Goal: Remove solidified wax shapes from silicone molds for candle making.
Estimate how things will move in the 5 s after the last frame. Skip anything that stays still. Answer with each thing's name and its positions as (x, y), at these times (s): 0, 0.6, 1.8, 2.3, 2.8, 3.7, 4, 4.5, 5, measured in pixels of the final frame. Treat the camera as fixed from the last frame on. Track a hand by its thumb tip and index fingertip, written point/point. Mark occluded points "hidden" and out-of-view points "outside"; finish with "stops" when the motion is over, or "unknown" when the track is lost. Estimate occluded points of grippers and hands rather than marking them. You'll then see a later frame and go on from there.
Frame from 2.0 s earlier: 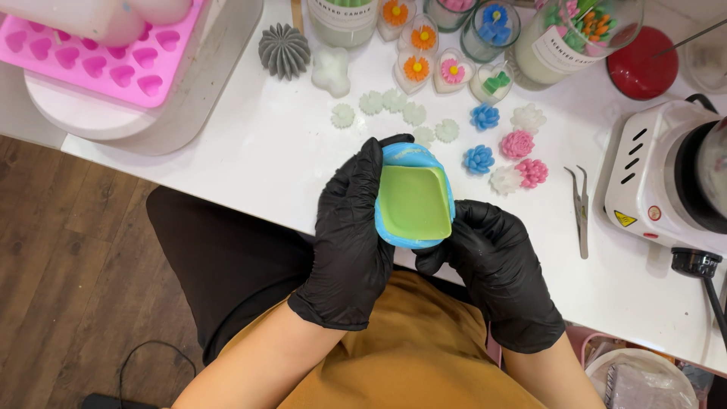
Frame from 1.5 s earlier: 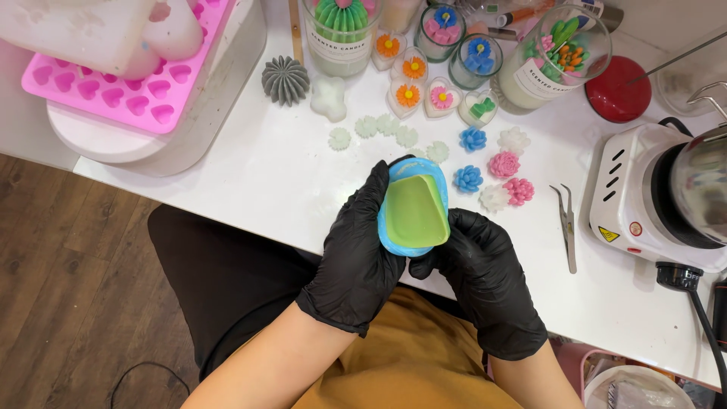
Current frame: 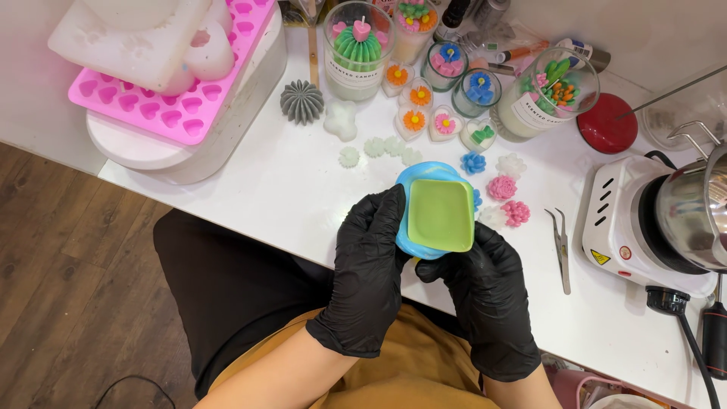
blue silicone mold: (432, 209) (449, 219) (441, 243) (439, 249) (441, 254) (461, 220) (458, 218) (454, 212) (449, 211)
green square wax piece: (441, 215) (450, 233) (459, 253) (463, 259) (463, 261) (475, 235) (478, 223) (478, 211) (475, 207)
left hand: (390, 200)/(402, 196) (423, 208)/(422, 202) (428, 215)/(435, 207) (429, 220)/(435, 209) (428, 219)/(443, 218) (449, 227)/(447, 225) (454, 229)/(446, 224) (456, 233)/(446, 222) (455, 235)/(444, 220)
right hand: (465, 240)/(440, 225) (484, 275)/(512, 210) (450, 297)/(461, 245) (449, 307)/(463, 254) (442, 290)/(464, 261) (448, 257)/(490, 214) (458, 247)/(494, 213) (478, 240)/(502, 209) (483, 238)/(499, 213)

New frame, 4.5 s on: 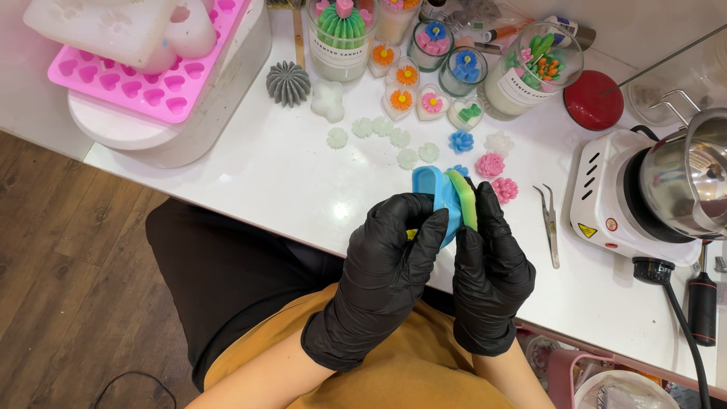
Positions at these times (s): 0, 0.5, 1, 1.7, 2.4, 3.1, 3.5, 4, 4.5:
blue silicone mold: (437, 201) (433, 201) (429, 200) (439, 213) (421, 207) (422, 219) (419, 219) (419, 223) (428, 213)
green square wax piece: (463, 200) (460, 197) (456, 196) (463, 222) (443, 225) (451, 247) (453, 250) (452, 248) (450, 226)
left hand: (439, 222)/(429, 211) (439, 225)/(428, 210) (438, 227)/(429, 214) (427, 229)/(426, 221) (433, 226)/(421, 221) (432, 242)/(430, 212) (433, 241)/(426, 209) (428, 239)/(420, 208) (430, 232)/(434, 202)
right hand: (464, 230)/(487, 198) (469, 228)/(484, 202) (468, 231)/(487, 209) (501, 225)/(486, 192) (460, 244)/(496, 184) (419, 280)/(452, 183) (421, 281)/(451, 193) (426, 279)/(450, 195) (469, 225)/(478, 194)

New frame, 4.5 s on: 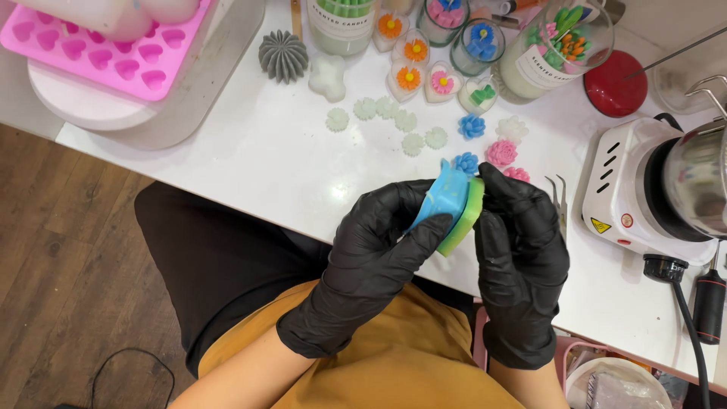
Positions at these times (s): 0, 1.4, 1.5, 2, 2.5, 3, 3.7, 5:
blue silicone mold: (442, 202) (432, 193) (432, 193) (431, 190) (430, 194) (308, 174) (437, 205) outside
green square wax piece: (463, 216) (466, 208) (467, 208) (466, 209) (473, 210) (452, 204) hidden hidden
curved metal tweezers: (560, 212) (560, 212) (560, 212) (560, 212) (560, 212) (560, 212) (560, 212) (522, 340)
left hand: (443, 224)/(449, 191) (434, 229)/(434, 201) (433, 227)/(432, 200) (428, 224)/(422, 200) (425, 223)/(416, 209) (297, 182)/(282, 194) (378, 164)/(403, 160) outside
right hand: (485, 216)/(498, 182) (460, 235)/(477, 191) (459, 236)/(478, 191) (462, 236)/(482, 194) (478, 234)/(499, 197) (488, 208)/(475, 175) (455, 231)/(458, 176) (527, 348)/(538, 357)

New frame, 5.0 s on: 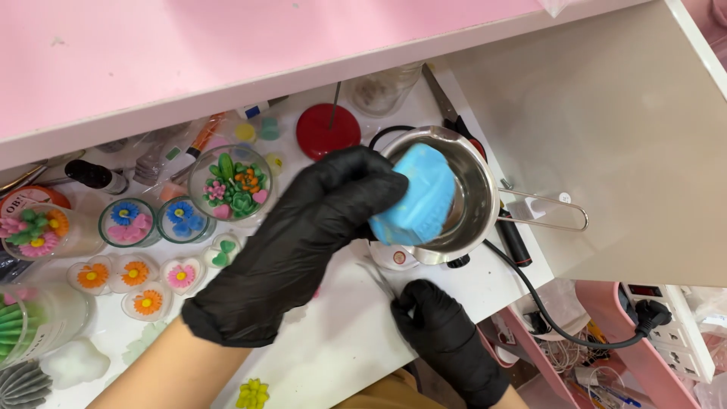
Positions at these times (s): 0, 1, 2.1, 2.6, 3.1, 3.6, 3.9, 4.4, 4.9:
blue silicone mold: (413, 195) (461, 201) (445, 184) (457, 187) (455, 185) (452, 183) (448, 185) stops
curved metal tweezers: (398, 299) (617, 223) (514, 214) (540, 205) (540, 206) (533, 208) (523, 201) (523, 205) (515, 210)
left hand: (388, 192)/(392, 187) (440, 204)/(455, 183) (430, 210)/(458, 151) (440, 216)/(465, 165) (442, 215)/(462, 163) (436, 212)/(458, 154) (435, 212)/(452, 160) (430, 215)/(452, 158) (428, 215)/(452, 160)
right hand: (396, 308)/(406, 307) (600, 217)/(612, 207) (493, 207)/(520, 207) (510, 197)/(537, 200) (509, 197)/(535, 198) (508, 198)/(537, 192) (498, 193)/(520, 195) (500, 204)/(513, 196) (493, 209)/(502, 200)

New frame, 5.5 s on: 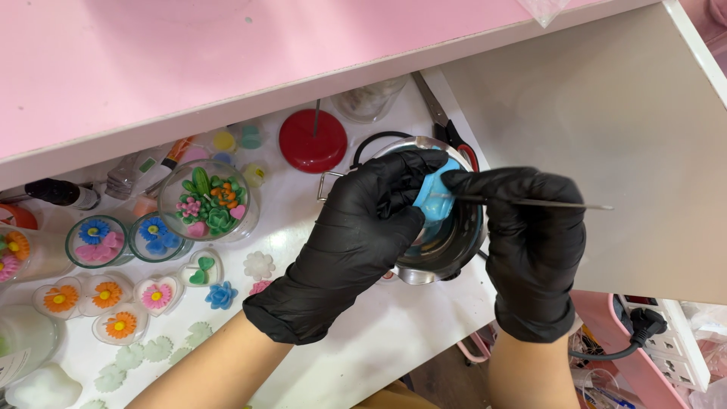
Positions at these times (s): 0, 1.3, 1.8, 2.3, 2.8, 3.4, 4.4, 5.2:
curved metal tweezers: (523, 202) (498, 209) (529, 199) (504, 216) (528, 222) (511, 255) (512, 250) (507, 259)
left hand: (418, 219)/(441, 159) (413, 195)/(429, 155) (412, 193)/(431, 150) (420, 187)/(436, 152) (418, 187)/(424, 143) (413, 184)/(420, 145) (420, 189)/(425, 145) (410, 179)/(409, 133)
right hand: (493, 201)/(512, 186) (473, 215)/(484, 196) (501, 199)/(513, 193) (479, 221)/(486, 209) (498, 218)/(513, 205) (483, 231)/(471, 226) (512, 226)/(479, 216) (478, 239)/(483, 235)

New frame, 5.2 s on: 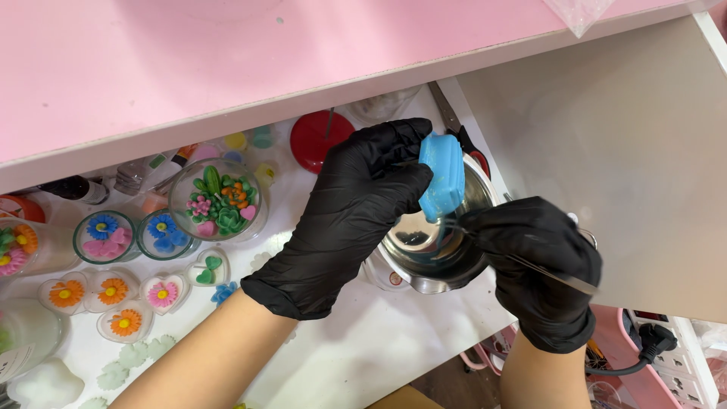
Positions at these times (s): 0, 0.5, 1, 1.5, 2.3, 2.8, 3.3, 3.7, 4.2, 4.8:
blue silicone mold: (442, 176) (441, 175) (442, 175) (447, 174) (441, 166) (422, 158) (434, 211) (447, 227) stops
curved metal tweezers: (517, 259) (521, 263) (530, 249) (536, 232) (500, 242) (470, 225) (581, 259) (548, 264) (538, 252) (534, 256)
left hand: (422, 176)/(423, 130) (421, 174)/(422, 128) (423, 175)/(424, 126) (422, 175)/(425, 125) (417, 168)/(419, 119) (403, 183)/(405, 108) (416, 249)/(421, 168) (429, 268)/(435, 192) (428, 264)/(432, 190) (436, 252)/(439, 188)
right hand: (487, 239)/(493, 235) (484, 251)/(492, 238) (503, 244)/(518, 228) (506, 229)/(521, 224) (468, 251)/(471, 233) (443, 226)/(451, 201) (577, 247)/(607, 230) (588, 275)/(560, 254) (541, 254)/(539, 242) (532, 265)/(550, 246)

